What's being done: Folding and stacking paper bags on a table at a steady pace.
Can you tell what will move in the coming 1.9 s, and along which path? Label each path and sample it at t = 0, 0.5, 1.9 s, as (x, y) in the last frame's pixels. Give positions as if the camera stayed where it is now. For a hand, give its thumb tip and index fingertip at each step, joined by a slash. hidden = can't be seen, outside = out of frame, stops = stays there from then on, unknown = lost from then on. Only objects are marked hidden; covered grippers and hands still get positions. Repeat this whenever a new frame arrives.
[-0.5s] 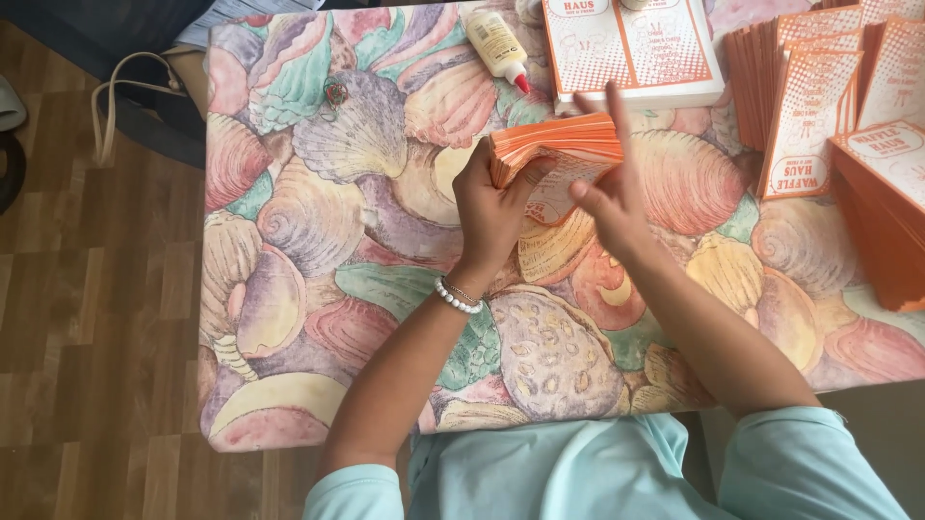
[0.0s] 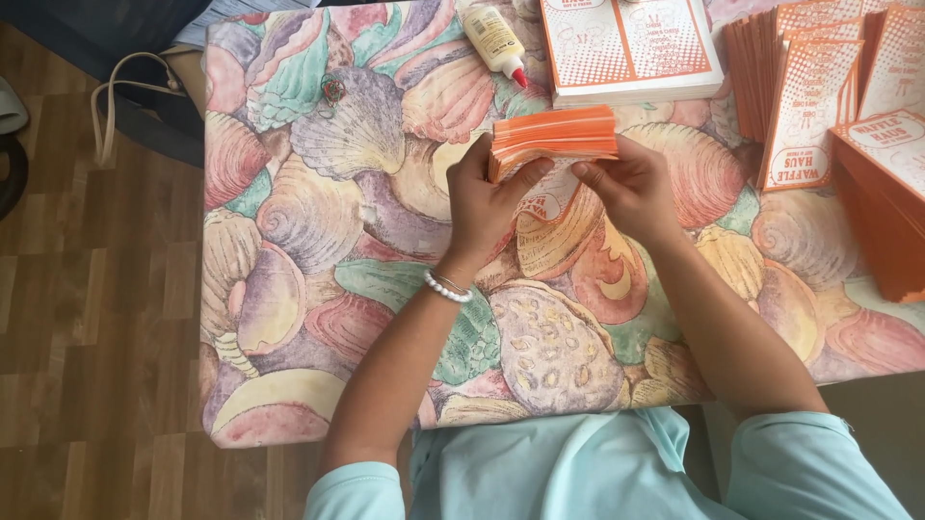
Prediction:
left hand: (548, 169)/(512, 168) (512, 187)/(510, 168) (548, 190)/(523, 155)
right hand: (571, 163)/(570, 140) (571, 172)/(574, 157) (554, 210)/(564, 154)

